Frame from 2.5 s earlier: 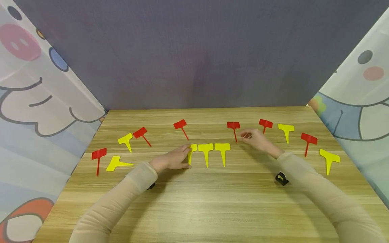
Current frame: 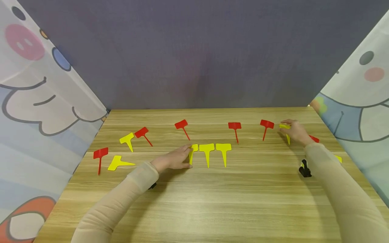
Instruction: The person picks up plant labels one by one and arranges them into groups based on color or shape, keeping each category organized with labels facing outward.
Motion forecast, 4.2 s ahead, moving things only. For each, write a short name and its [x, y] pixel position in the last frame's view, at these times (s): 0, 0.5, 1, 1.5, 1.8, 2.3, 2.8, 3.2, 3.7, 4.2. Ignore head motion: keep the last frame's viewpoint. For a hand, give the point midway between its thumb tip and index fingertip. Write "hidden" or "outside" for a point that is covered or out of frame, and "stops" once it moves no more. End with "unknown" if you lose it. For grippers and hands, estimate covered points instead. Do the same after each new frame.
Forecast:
yellow T-shaped plant label: [286, 129] [287, 129] [287, 129] [287, 129] [287, 129] [286, 129] [286, 128] [283, 128] [275, 131] [265, 133]
right hand: [284, 126] [286, 125] [287, 125] [288, 127] [289, 127] [290, 128] [290, 125] [287, 124] [279, 127] [269, 129]

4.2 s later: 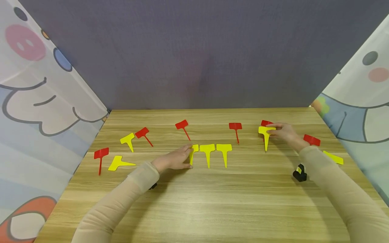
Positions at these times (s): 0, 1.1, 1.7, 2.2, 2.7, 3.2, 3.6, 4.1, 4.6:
yellow T-shaped plant label: [266, 133] [251, 141] [245, 145] [244, 148] [243, 149] stops
right hand: [270, 129] [254, 138] [248, 142] [247, 144] [246, 146] [244, 147] stops

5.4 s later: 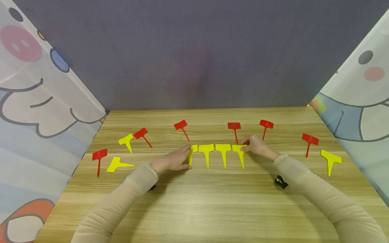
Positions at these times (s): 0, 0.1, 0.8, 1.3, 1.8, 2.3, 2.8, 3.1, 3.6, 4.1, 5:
right hand: [242, 149] [243, 148] [250, 144] [260, 143] [273, 142] [290, 142] [307, 144] [317, 145] [329, 147] [334, 150] [334, 154]

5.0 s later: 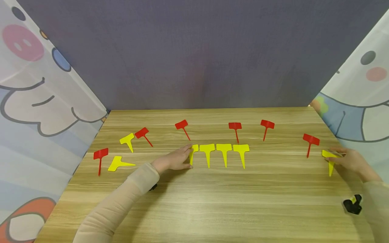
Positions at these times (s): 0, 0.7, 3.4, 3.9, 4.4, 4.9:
yellow T-shaped plant label: [331, 158] [331, 158] [296, 144] [283, 143] [272, 144] [265, 145]
right hand: [335, 154] [335, 155] [299, 140] [286, 140] [276, 141] [268, 142]

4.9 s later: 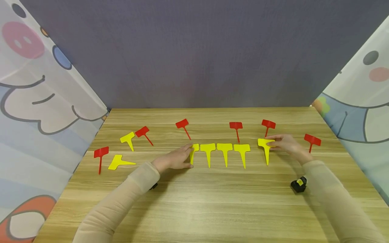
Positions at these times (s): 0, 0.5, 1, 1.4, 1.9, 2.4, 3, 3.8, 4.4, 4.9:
yellow T-shaped plant label: [266, 145] [262, 146] [261, 148] stops
right hand: [270, 142] [265, 143] [263, 145] [262, 146] [261, 146] [261, 147] [262, 146] [267, 149] [263, 157] [262, 158]

